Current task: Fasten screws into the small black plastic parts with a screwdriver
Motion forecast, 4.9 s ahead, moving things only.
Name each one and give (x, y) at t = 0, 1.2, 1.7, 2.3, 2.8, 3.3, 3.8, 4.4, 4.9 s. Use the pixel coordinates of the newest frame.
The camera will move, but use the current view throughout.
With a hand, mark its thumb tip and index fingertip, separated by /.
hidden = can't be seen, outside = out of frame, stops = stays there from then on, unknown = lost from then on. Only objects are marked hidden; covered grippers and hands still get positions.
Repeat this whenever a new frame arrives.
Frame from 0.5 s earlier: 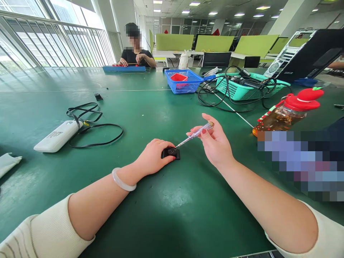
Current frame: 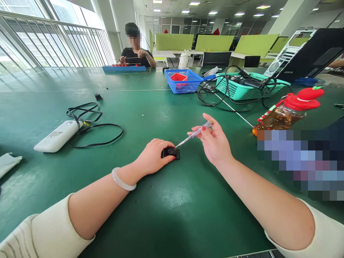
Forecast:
right hand: (203, 126)/(203, 115) (199, 128)/(199, 123) (200, 127)/(201, 126) (204, 126)/(203, 123) (201, 125)/(201, 122) (203, 126)/(204, 122) (203, 131)/(203, 121) (200, 128)/(200, 121) (199, 128)/(202, 126)

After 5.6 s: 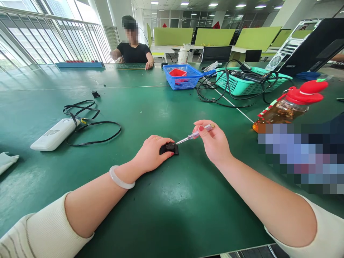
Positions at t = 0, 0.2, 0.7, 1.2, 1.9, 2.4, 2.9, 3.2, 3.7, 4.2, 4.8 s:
clear-handled screwdriver: (195, 135) (193, 138) (188, 161) (186, 165) (197, 139) (195, 142) (195, 150) (187, 156) (196, 146) (197, 137) (204, 139)
left hand: (172, 152)/(175, 144) (170, 149)/(171, 142) (169, 148)/(170, 141) (168, 148)/(170, 141) (170, 150)/(171, 142) (171, 153)/(173, 142) (172, 156)/(172, 142) (173, 155)/(173, 143) (174, 152)/(174, 141) (163, 141)/(164, 136) (174, 153)/(176, 141)
right hand: (199, 126)/(196, 125) (195, 132)/(194, 138) (175, 165)/(180, 165) (173, 167)/(181, 167) (187, 136)/(190, 145) (185, 136)/(187, 148) (185, 144)/(191, 158) (179, 154)/(182, 163) (186, 140)/(189, 152) (188, 133)/(190, 141) (197, 128)/(199, 146)

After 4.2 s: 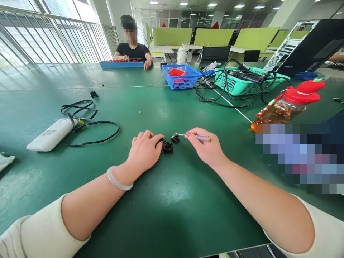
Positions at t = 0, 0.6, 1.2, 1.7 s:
clear-handled screwdriver: (195, 137) (202, 139) (203, 136) (205, 136)
black plastic housing: (168, 148) (169, 149) (172, 149) (130, 179)
small black insert with metal contacts: (175, 138) (177, 146) (178, 149) (136, 179)
left hand: (161, 141)/(163, 136) (173, 153)/(175, 140) (181, 156)/(182, 145) (136, 182)/(140, 176)
right hand: (187, 132)/(188, 141) (195, 128)/(198, 146) (198, 127)/(196, 141) (201, 128)/(197, 141)

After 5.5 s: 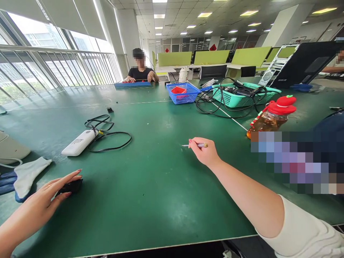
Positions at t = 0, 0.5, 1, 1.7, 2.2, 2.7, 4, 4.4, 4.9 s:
clear-handled screwdriver: (196, 145) (196, 145) (192, 147) (190, 160) (188, 164) (189, 163) (191, 160) (190, 159) (195, 146)
black plastic housing: (70, 187) (112, 169) (175, 149) stops
left hand: (68, 191)/(76, 172) (113, 174)/(115, 166) (178, 152)/(178, 144) (176, 153)/(177, 147) (174, 152)/(176, 146) (175, 152)/(176, 145) (175, 152)/(176, 146) (175, 152)/(176, 145) (176, 153)/(176, 143)
right hand: (190, 140)/(193, 152) (190, 140)/(191, 151) (184, 145)/(187, 152) (180, 160)/(186, 165) (178, 162)/(183, 166) (180, 160)/(186, 165) (182, 159)/(186, 164) (183, 156)/(186, 162) (187, 142)/(189, 149)

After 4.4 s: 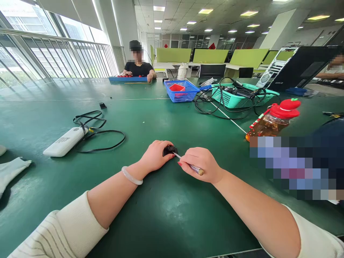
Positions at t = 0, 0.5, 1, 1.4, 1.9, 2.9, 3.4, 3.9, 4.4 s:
clear-handled screwdriver: (189, 163) (195, 149) (190, 150) (193, 148) (194, 152) (192, 152) (194, 142) (194, 144) (201, 144)
small black insert with metal contacts: hidden (174, 145) (179, 142) (179, 142) (179, 142) (179, 142) (179, 142) (179, 143) (176, 152)
left hand: (172, 154)/(173, 147) (173, 155)/(173, 144) (175, 158)/(176, 148) (174, 158)/(175, 147) (175, 159)/(176, 147) (174, 155)/(175, 145) (163, 144)/(166, 142) (169, 150)/(170, 146) (180, 159)/(177, 147)
right hand: (181, 160)/(184, 167) (186, 145)/(188, 152) (181, 146)/(185, 154) (185, 142)/(188, 152) (185, 146)/(189, 159) (183, 148)/(185, 157) (189, 139)/(189, 145) (187, 140)/(187, 146) (198, 135)/(195, 148)

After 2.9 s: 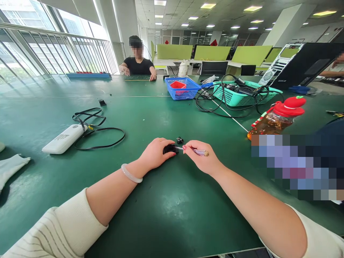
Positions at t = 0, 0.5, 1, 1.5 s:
clear-handled screwdriver: (192, 150) (195, 141) (195, 142) (202, 143)
small black insert with metal contacts: (180, 140) (180, 140) (180, 142) (177, 150)
left hand: (175, 153)/(175, 143) (163, 143)/(166, 141) (169, 149)/(170, 144) (181, 157)/(178, 145)
right hand: (183, 146)/(185, 155) (190, 137)/(189, 143) (188, 139)/(187, 144) (199, 133)/(195, 147)

